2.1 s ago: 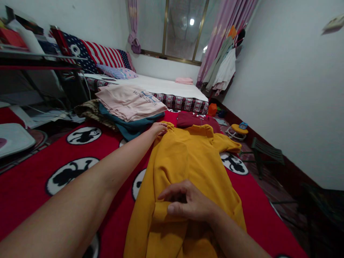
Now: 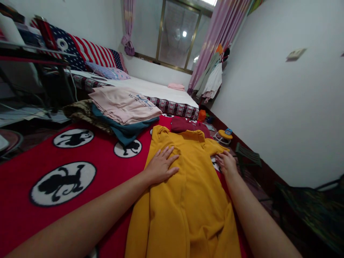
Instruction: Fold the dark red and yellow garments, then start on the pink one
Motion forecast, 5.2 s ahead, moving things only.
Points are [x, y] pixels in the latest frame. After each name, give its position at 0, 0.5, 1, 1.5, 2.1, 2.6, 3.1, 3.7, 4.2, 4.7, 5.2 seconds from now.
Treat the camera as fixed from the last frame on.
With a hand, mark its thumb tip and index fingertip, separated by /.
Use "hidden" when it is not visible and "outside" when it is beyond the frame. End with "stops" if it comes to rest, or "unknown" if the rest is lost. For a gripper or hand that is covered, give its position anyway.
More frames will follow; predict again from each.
yellow sweatshirt: [185, 186] [183, 190] [179, 198] [178, 192] [177, 195] [174, 193] [176, 188] [172, 189] [171, 184] [171, 179] [169, 177]
left hand: [178, 169]/[178, 157] [173, 164]/[182, 156] [172, 161]/[175, 151] [156, 148]/[159, 141] [146, 126]/[147, 122] [142, 133]/[147, 128] [176, 170]/[181, 169] [168, 159]/[174, 147] [166, 150]/[163, 154] [158, 146]/[158, 144] [146, 134]/[144, 141]
right hand: [218, 154]/[223, 152] [192, 129]/[190, 122] [223, 195]/[220, 184] [238, 235]/[226, 229] [235, 221]/[232, 220] [218, 212]/[207, 205] [187, 154]/[186, 153] [182, 155]/[181, 152] [201, 143]/[199, 141] [199, 142]/[195, 131] [193, 131]/[191, 132]

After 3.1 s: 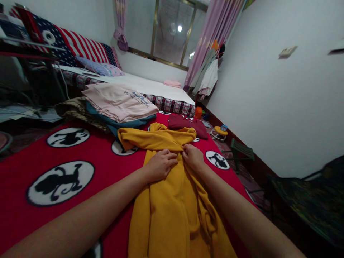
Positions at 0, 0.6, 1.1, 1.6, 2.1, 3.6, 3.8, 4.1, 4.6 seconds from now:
yellow sweatshirt: [175, 183] [171, 184] [170, 179] [170, 175] [168, 173] [167, 182] [166, 181] [165, 182] [169, 182]
left hand: [174, 165]/[179, 165] [166, 155]/[172, 143] [165, 147]/[161, 150] [156, 143]/[156, 141] [144, 132]/[142, 138] [136, 131]/[134, 133] unknown
right hand: [185, 150]/[184, 149] [180, 151]/[179, 148] [198, 139]/[196, 137] [196, 138]/[192, 128] [190, 128]/[189, 129] [167, 149]/[164, 148] [168, 147]/[164, 148] [169, 146]/[165, 148] [195, 136]/[181, 142]

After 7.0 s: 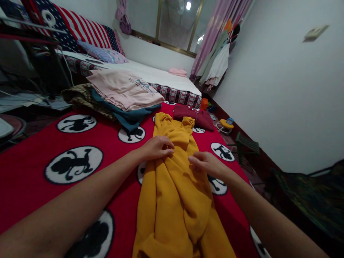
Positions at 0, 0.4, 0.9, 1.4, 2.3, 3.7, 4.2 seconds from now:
yellow sweatshirt: [175, 172] [175, 173] [176, 174] [177, 176] [180, 136] [174, 151] [175, 157]
left hand: [172, 152]/[173, 150] [173, 157]/[178, 158] [146, 164]/[162, 169] [154, 197]/[166, 199] [167, 131]/[162, 129] [159, 132]/[158, 126] [157, 134]/[158, 121]
right hand: [188, 159]/[193, 166] [219, 176]/[227, 175] [224, 198]/[205, 182] [204, 238]/[189, 210] unknown

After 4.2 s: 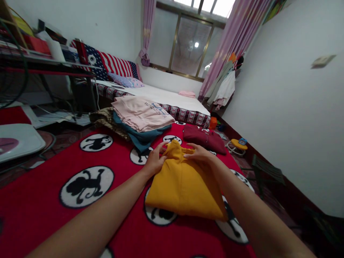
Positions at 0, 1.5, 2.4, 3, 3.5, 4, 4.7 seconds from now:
yellow sweatshirt: [184, 183] [179, 168] [182, 170] [196, 146] [203, 135] [205, 136] [207, 138]
left hand: [167, 157]/[169, 143] [188, 203]/[200, 201] [168, 156]/[166, 148] [167, 159]/[166, 151] [166, 161]/[166, 152] [167, 161]/[168, 155] [166, 161]/[169, 157]
right hand: [184, 156]/[187, 144] [213, 188]/[209, 185] [195, 167]/[195, 160] unknown

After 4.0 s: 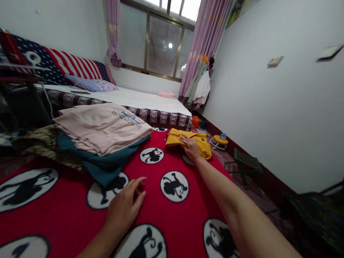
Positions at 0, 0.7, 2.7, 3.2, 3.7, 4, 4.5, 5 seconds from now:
pink printed sweatshirt: [103, 127] [103, 127] [108, 128] outside [107, 249] [121, 243] [174, 199] [175, 249]
left hand: [144, 190]/[147, 179] [143, 189]/[148, 182] [127, 140]/[117, 135] outside/[176, 238] [97, 172]/[99, 163] [97, 177]/[101, 166] [72, 167]/[80, 157] [154, 236]/[163, 219]
right hand: [181, 144]/[178, 142] [169, 162]/[175, 151] [166, 178]/[165, 178] [198, 160]/[190, 158] outside/[93, 236] outside [213, 157]/[214, 156] [156, 192]/[166, 164]

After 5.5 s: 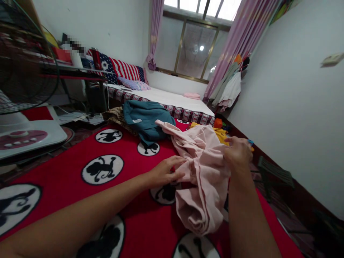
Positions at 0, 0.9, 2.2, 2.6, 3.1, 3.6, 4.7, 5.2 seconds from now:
pink printed sweatshirt: [202, 168] [187, 169] [201, 174] [195, 178] [196, 171] [193, 171] [193, 176] [192, 177]
left hand: [186, 175]/[190, 162] [167, 141]/[167, 133] [181, 158]/[183, 152] [176, 151]/[168, 163] [163, 150]/[160, 136] [156, 142]/[158, 139] [168, 147]/[166, 144] [149, 135]/[149, 133]
right hand: [224, 146]/[225, 140] [172, 177]/[174, 180] [224, 133]/[235, 126] [181, 163]/[180, 154] [154, 180]/[156, 183] [142, 206]/[147, 205] [147, 206]/[143, 193] [263, 202]/[262, 187]

